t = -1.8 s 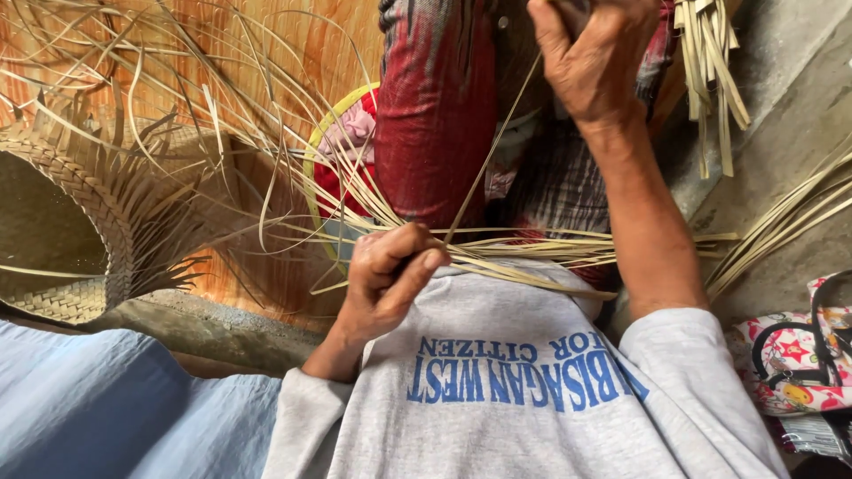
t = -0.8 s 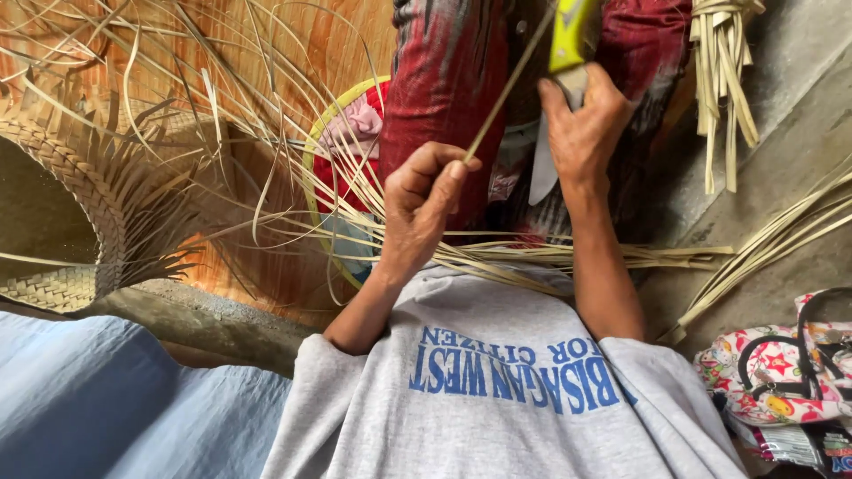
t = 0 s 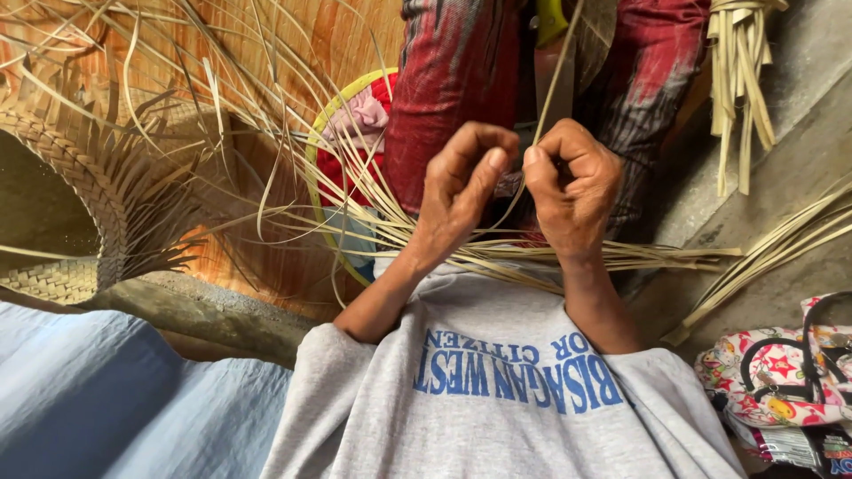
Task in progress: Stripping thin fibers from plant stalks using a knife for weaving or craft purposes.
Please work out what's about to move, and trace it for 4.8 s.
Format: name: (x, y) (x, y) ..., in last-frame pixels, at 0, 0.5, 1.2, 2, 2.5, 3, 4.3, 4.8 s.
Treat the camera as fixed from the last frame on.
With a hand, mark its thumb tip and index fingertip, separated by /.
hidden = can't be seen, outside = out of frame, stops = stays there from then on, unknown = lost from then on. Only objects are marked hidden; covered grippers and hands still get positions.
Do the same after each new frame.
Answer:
long thin plant strip: (537, 140) (524, 151) (523, 159) (528, 147) (528, 156) (524, 150) (546, 160) (534, 157)
left hand: (507, 155)/(523, 150) (502, 105)/(508, 103) (523, 168)/(517, 137) (525, 142)/(524, 121) (533, 162)/(530, 153) (529, 147)/(527, 152) (549, 164)/(543, 156) (538, 141)/(538, 152)
right hand: (526, 151)/(529, 176) (533, 186)/(535, 175) (528, 186)/(532, 188) (523, 186)/(529, 194) (528, 178)/(532, 192) (514, 190)/(519, 205) (542, 190)/(541, 210) (526, 192)/(522, 209)

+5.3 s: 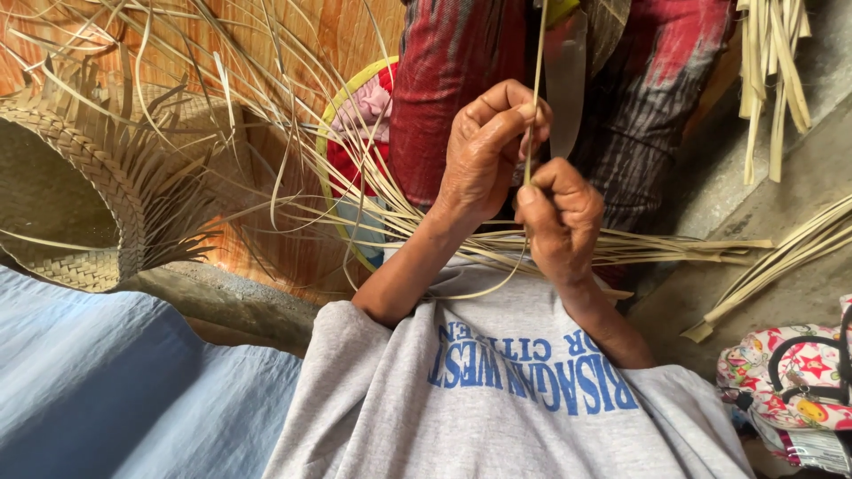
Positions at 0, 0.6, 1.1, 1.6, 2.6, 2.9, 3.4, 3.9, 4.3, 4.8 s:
long thin plant strip: (530, 153) (564, 147) (557, 148) (557, 151) (546, 152) (555, 155) (557, 158) (552, 158) (545, 155) (541, 160)
left hand: (528, 111)/(529, 120) (550, 144)/(553, 114) (559, 158)/(553, 112) (555, 159)/(546, 110) (545, 128)/(539, 98) (547, 142)/(554, 102) (554, 153)/(556, 125) (550, 144)/(542, 112) (543, 139)/(508, 68) (547, 133)/(509, 65)
right hand: (528, 194)/(526, 202) (576, 158)/(574, 170) (568, 159)/(565, 172) (565, 161)/(565, 174) (549, 178)/(549, 187) (561, 175)/(560, 185) (564, 175)/(563, 185) (557, 177)/(556, 188) (546, 180)/(546, 187) (537, 198)/(539, 206)

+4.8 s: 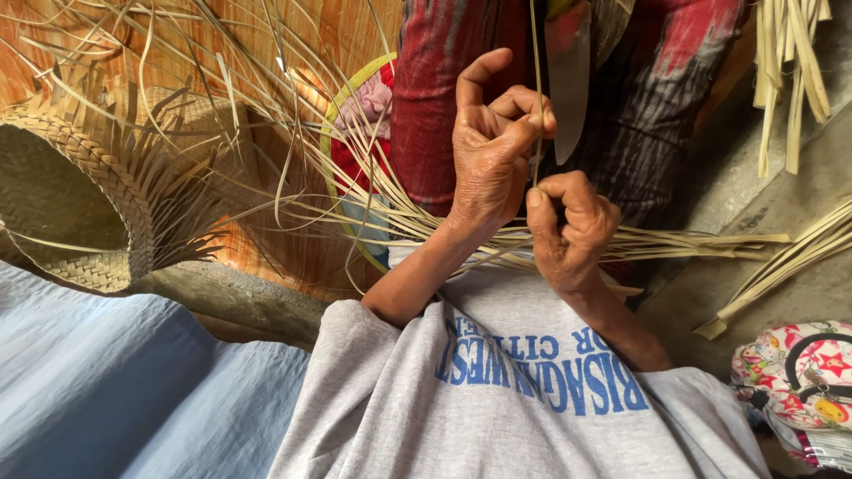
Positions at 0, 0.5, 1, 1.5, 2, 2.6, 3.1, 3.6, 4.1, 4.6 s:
long thin plant strip: (538, 153) (547, 154) (564, 161) (588, 132) (591, 139) (589, 137) (578, 134) (572, 131) (572, 133) (576, 145)
left hand: (543, 125)/(502, 56) (559, 118)/(511, 42) (573, 116)/(532, 44) (589, 143)/(550, 68) (589, 148)/(588, 138) (584, 144)/(591, 138) (578, 131)/(580, 125) (576, 131)/(577, 128) (577, 123)/(571, 120) (586, 99)/(583, 94)
right hand: (535, 193)/(537, 201) (532, 226)/(535, 234) (552, 229)/(545, 228) (590, 156)/(601, 154) (593, 150)/(597, 164) (594, 143)/(593, 157) (580, 133)/(587, 151) (571, 141)/(573, 151) (566, 162)/(571, 172) (558, 210)/(565, 219)

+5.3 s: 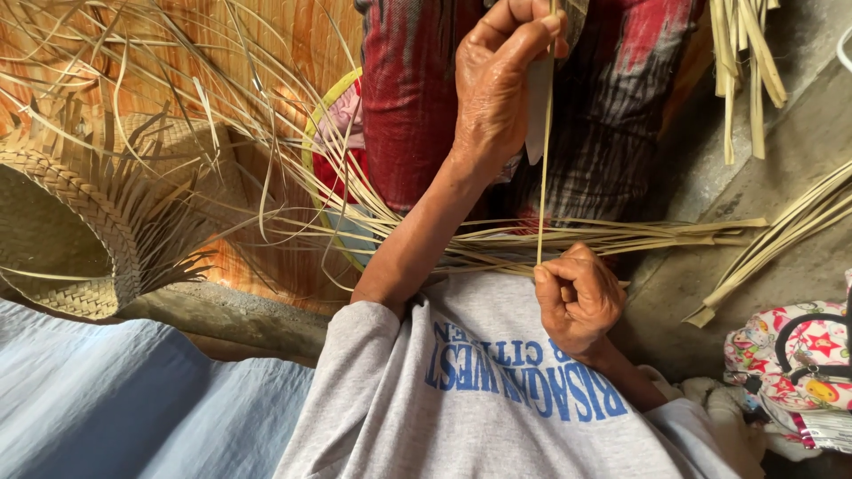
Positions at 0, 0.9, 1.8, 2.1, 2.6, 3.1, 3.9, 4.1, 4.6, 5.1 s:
knife with yellow-green handle: (538, 47) (538, 47) (538, 47) (538, 47) (538, 47) (541, 78) (533, 134) hidden (495, 98) (606, 29)
long thin plant strip: (547, 133) (595, 120) (661, 140) (668, 155) (590, 78) (513, 52) (480, 83) (500, 80) (462, 112) (472, 108)
left hand: (554, 29)/(554, 31) (583, 132)/(594, 133) (620, 184)/(620, 210) (554, 217)/(550, 233) (429, 130)/(439, 129) (438, 107)/(433, 136) (415, 139)/(404, 147) (407, 136)/(397, 143) (411, 152)/(402, 162) (374, 183)/(360, 201)
right hand: (535, 264)/(542, 271) (587, 200)/(592, 201) (740, 66)/(720, 86) outside outside/(728, 16) (556, 100)/(568, 77) (522, 73)/(508, 64) (571, 62)/(601, 9) (467, 63)/(495, 67) (565, 12)/(633, 2)

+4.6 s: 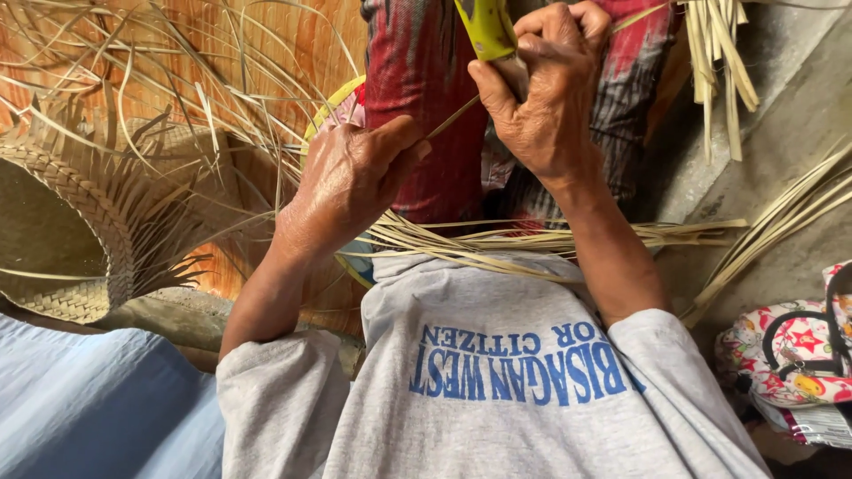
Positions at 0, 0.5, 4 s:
knife with yellow-green handle: (505, 63) (601, 15) (746, 17)
long thin plant strip: (463, 109) (473, 106) (475, 47)
left hand: (415, 146)/(406, 156) (379, 177)/(365, 195) (158, 160)/(164, 156)
right hand: (468, 63)/(495, 67) (560, 18)/(622, 9) outside

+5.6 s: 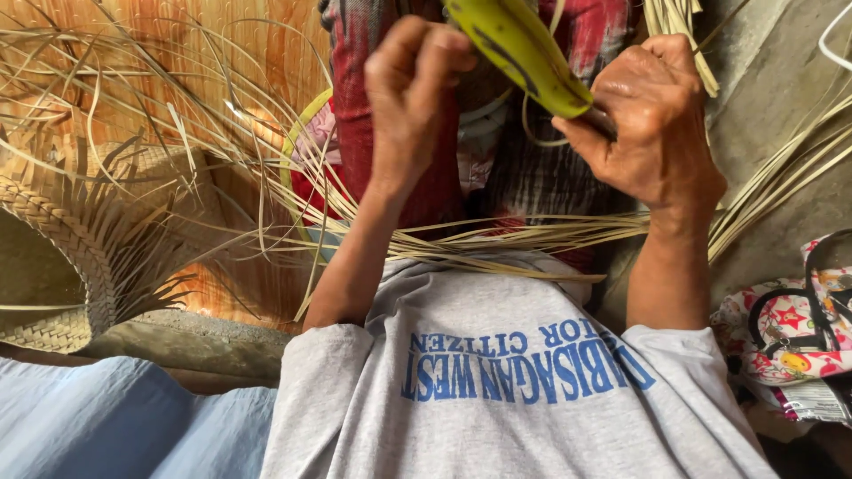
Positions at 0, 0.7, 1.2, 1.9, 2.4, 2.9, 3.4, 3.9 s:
knife with yellow-green handle: (588, 114) (603, 47) (743, 43) (603, 87) (675, 74) (750, 62) (607, 41) (559, 119)
long thin plant strip: (532, 126) (549, 110) (447, 164) (515, 126) (573, 73) (577, 71) (498, 110) (493, 76)
left hand: (450, 46)/(465, 48) (527, 136)/(515, 147) (387, 207)/(403, 214) (461, 146)/(465, 143) (388, 144)/(384, 152) (395, 151)/(405, 161) (429, 151)/(433, 168) (490, 100)/(505, 94)
right hand: (552, 110)/(587, 117) (564, 49)/(593, 50) outside (555, 93)/(567, 95) unknown

